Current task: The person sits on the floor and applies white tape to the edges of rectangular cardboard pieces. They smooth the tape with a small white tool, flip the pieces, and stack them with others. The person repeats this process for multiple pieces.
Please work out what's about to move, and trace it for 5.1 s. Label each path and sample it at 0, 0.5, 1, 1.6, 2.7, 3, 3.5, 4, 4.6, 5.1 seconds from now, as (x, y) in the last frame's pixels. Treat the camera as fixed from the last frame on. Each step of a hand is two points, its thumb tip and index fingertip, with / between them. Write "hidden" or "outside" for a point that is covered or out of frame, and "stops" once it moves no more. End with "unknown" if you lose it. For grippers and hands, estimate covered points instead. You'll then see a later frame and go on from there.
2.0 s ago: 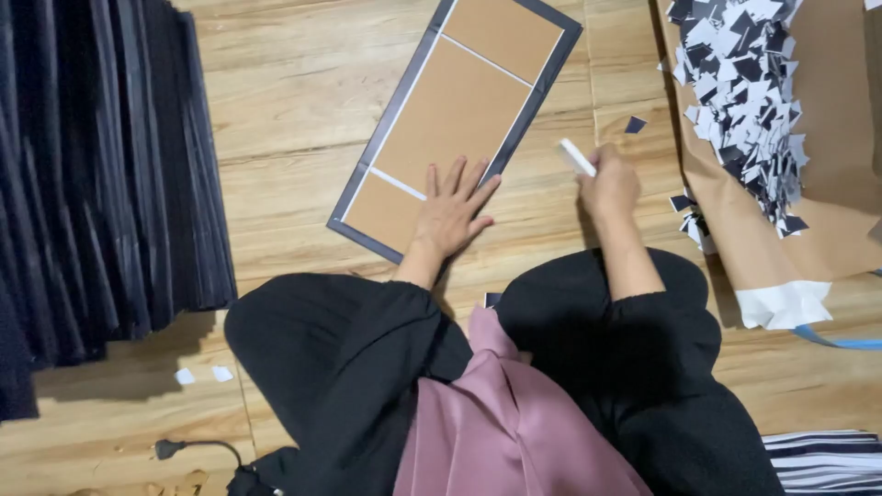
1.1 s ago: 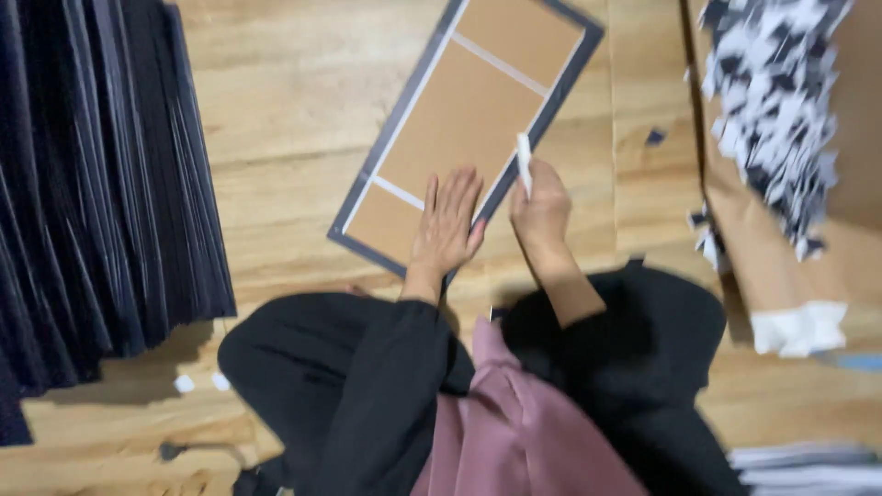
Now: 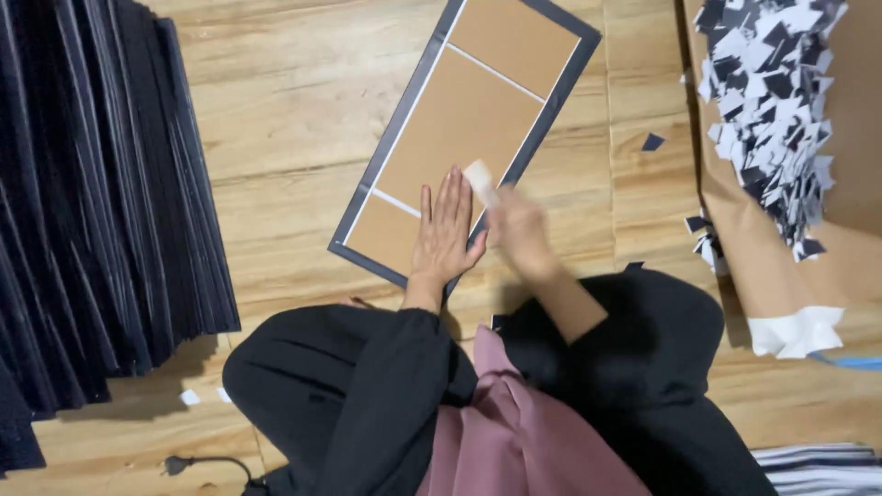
black-edged cardboard cover: (464, 134) (464, 134) (464, 134) (464, 134) (453, 130) (399, 135) (393, 147) stops
small white smoothing tool: (485, 190) (535, 111) (555, 100) (587, 63) (609, 72) (487, 255) (488, 168) (481, 99) (468, 139) (599, 191)
left hand: (488, 230)/(469, 179) (488, 235)/(472, 182) (488, 236)/(475, 184) (489, 235)/(476, 182) (450, 245)/(468, 198) (355, 199)/(356, 165) (431, 236)/(375, 185) (431, 237)/(376, 187) (428, 237)/(373, 188) (433, 243)/(375, 195)
right hand: (494, 210)/(493, 204) (534, 136)/(542, 117) (556, 118)/(562, 99) (579, 82)/(591, 64) (614, 95)/(623, 77) (493, 270)/(493, 247) (495, 173)/(497, 165) (489, 112)/(494, 104) (478, 150)/(484, 132) (510, 207)/(530, 210)

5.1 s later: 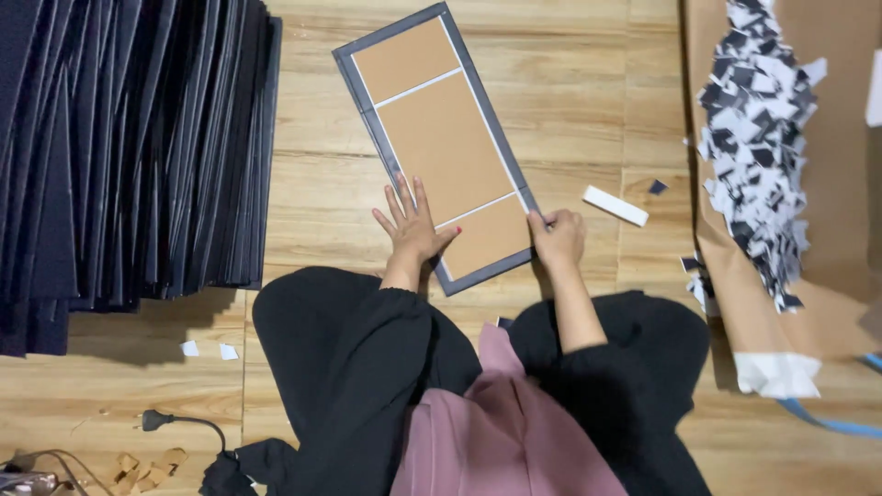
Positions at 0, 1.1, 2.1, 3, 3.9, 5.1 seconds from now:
black-edged cardboard cover: (441, 149) (468, 151) (488, 181) (476, 206) (466, 168) (528, 165)
left hand: (461, 230)/(417, 179) (451, 257)/(487, 238) (299, 208)/(282, 179) (332, 219)/(336, 210) (401, 246)/(392, 243) (480, 316)/(476, 277)
right hand: (531, 214)/(548, 222) (569, 217)/(526, 219) (643, 184)/(671, 158) (586, 220)/(596, 212) (536, 223)/(516, 226) (549, 176)/(573, 135)

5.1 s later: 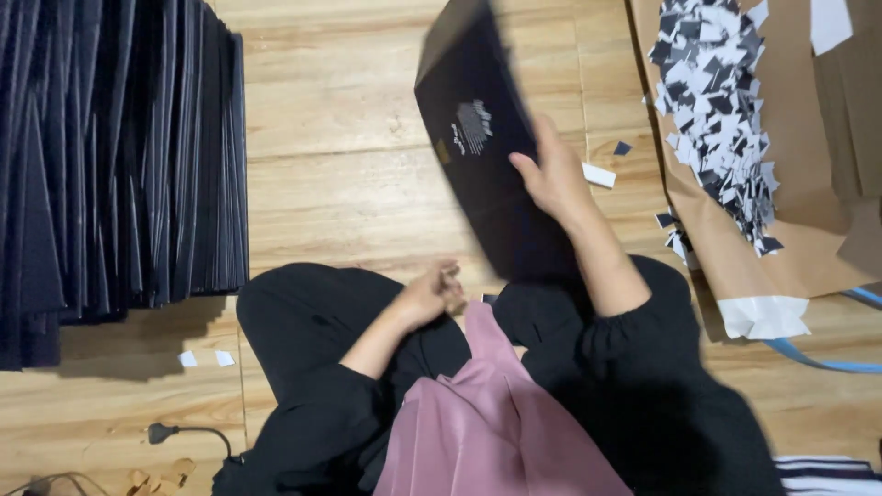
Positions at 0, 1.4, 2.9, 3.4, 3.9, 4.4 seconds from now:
black-edged cardboard cover: (485, 145) (398, 166) outside outside hidden hidden
cardboard cover with white flaps: hidden (411, 31) (411, 31) (411, 31) (433, 13) (457, 51)
small white smoothing tool: (590, 172) (590, 172) (590, 172) (590, 172) (586, 155) (644, 140)
left hand: (463, 301)/(457, 264) (421, 231)/(434, 225) outside (133, 71)/(48, 33) (493, 57)/(467, 27) (511, 120)/(492, 94)
right hand: (506, 153)/(523, 110) (475, 187)/(473, 162) (277, 240)/(273, 171) (534, 190)/(543, 153) (577, 161)/(590, 144) (631, 143)/(654, 130)

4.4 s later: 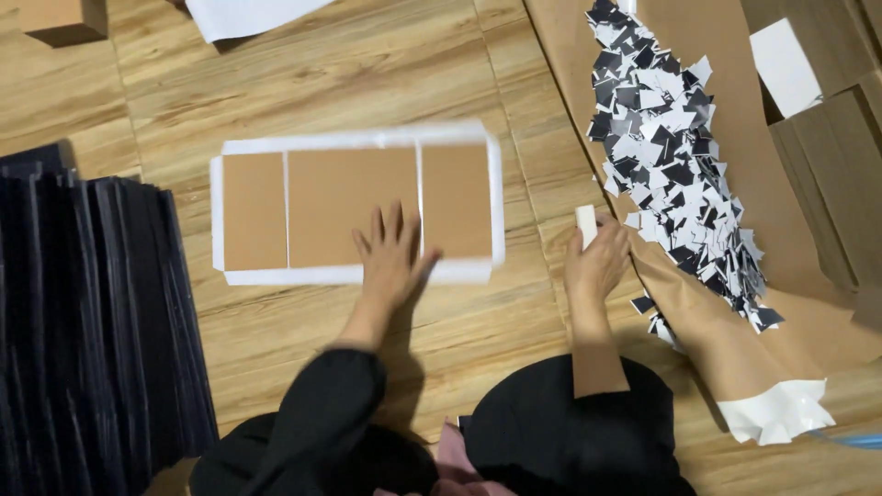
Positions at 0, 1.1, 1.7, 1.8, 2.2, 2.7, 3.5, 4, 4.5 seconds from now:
cardboard cover with white flaps: (357, 207) (330, 281) (343, 261) (343, 264) (345, 264) (340, 262) (324, 263) (318, 267) (315, 266)
small white smoothing tool: (588, 233) (593, 247) (593, 247) (593, 247) (593, 247) (593, 247) (592, 238) (431, 276) (457, 314)
left hand: (435, 250)/(415, 218) (381, 270)/(403, 255) (392, 242)/(410, 231) (388, 247)/(406, 236) (360, 251)/(375, 184) (384, 242)/(388, 224) (419, 292)/(412, 254) (395, 285)/(403, 256) (392, 285)/(401, 255)
right hand: (575, 236)/(597, 222) (455, 318)/(477, 291) (448, 325)/(449, 285) (449, 326)/(443, 281) (450, 327)/(438, 271) (447, 329)/(426, 268) (581, 245)/(597, 230) (434, 284)/(434, 280) (457, 318)/(464, 319)

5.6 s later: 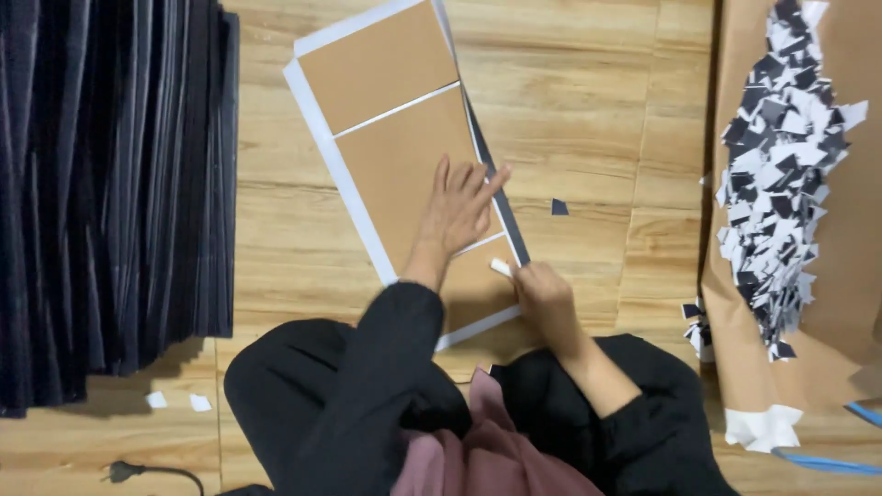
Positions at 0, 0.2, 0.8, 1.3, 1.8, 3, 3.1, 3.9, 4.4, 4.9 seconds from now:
small white smoothing tool: (506, 271) (507, 274) (490, 145) (504, 158) (476, 51) (423, 6) (425, 29) (452, 97) (454, 108) (429, 9)
left hand: (484, 202)/(506, 162) (475, 185)/(487, 138) (458, 175)/(473, 121) (458, 152)/(469, 109) (456, 144)/(456, 110) (450, 112)/(441, 71) (450, 113)/(440, 73) (455, 132)/(433, 38) (452, 132)/(432, 38) (452, 132)/(428, 72)
right hand: (513, 272)/(515, 275) (515, 275)/(513, 273) (495, 167)/(490, 158) (500, 176)/(515, 151) (482, 65)/(485, 43) (437, 22)/(436, 15) (442, 39)/(438, 29) (466, 113)/(466, 106) (468, 108)/(466, 102) (436, 37)/(432, 30)

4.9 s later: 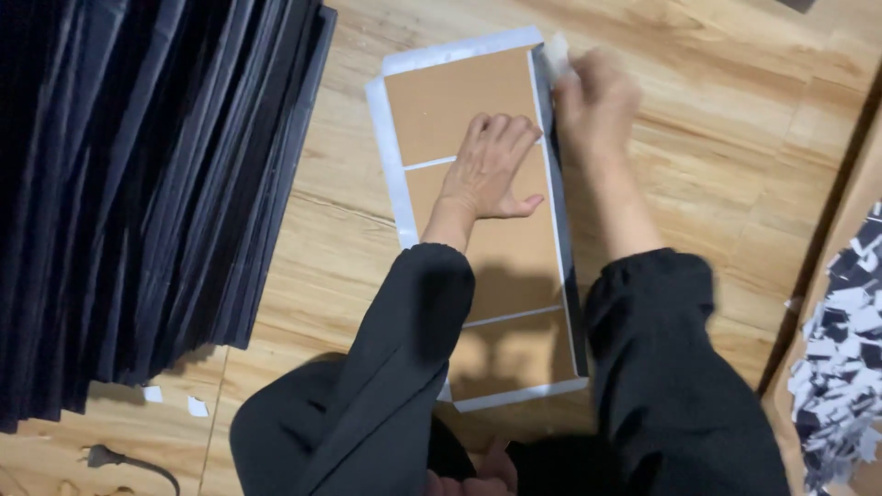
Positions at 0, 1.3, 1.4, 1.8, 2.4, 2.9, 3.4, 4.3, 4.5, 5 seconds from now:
cardboard cover with white flaps: (480, 230) (479, 232) (477, 232) (466, 241) (463, 262) (742, 371) (508, 309) (493, 258) (492, 258) (484, 270)
small white smoothing tool: (560, 62) (572, 381) (616, 387) (714, 400) (724, 391) (713, 393) (713, 393) (713, 393) (713, 393) (716, 375)
left hand: (540, 194)/(534, 127) (521, 331)/(580, 278) (532, 308)/(576, 268) (560, 273)/(563, 265) (504, 304)/(545, 276) (657, 373)/(637, 358) (451, 251)/(399, 201) (505, 282)/(573, 252) (507, 304)/(567, 270) (542, 345)/(568, 299)
right hand: (554, 90)/(552, 82) (575, 395)/(583, 392) (616, 397)/(636, 392) (687, 396)/(744, 413) (666, 368)/(700, 367) (743, 434)/(720, 388) (570, 411)/(600, 360) (576, 380)/(590, 332) (573, 384)/(577, 340) (696, 370)/(724, 381)

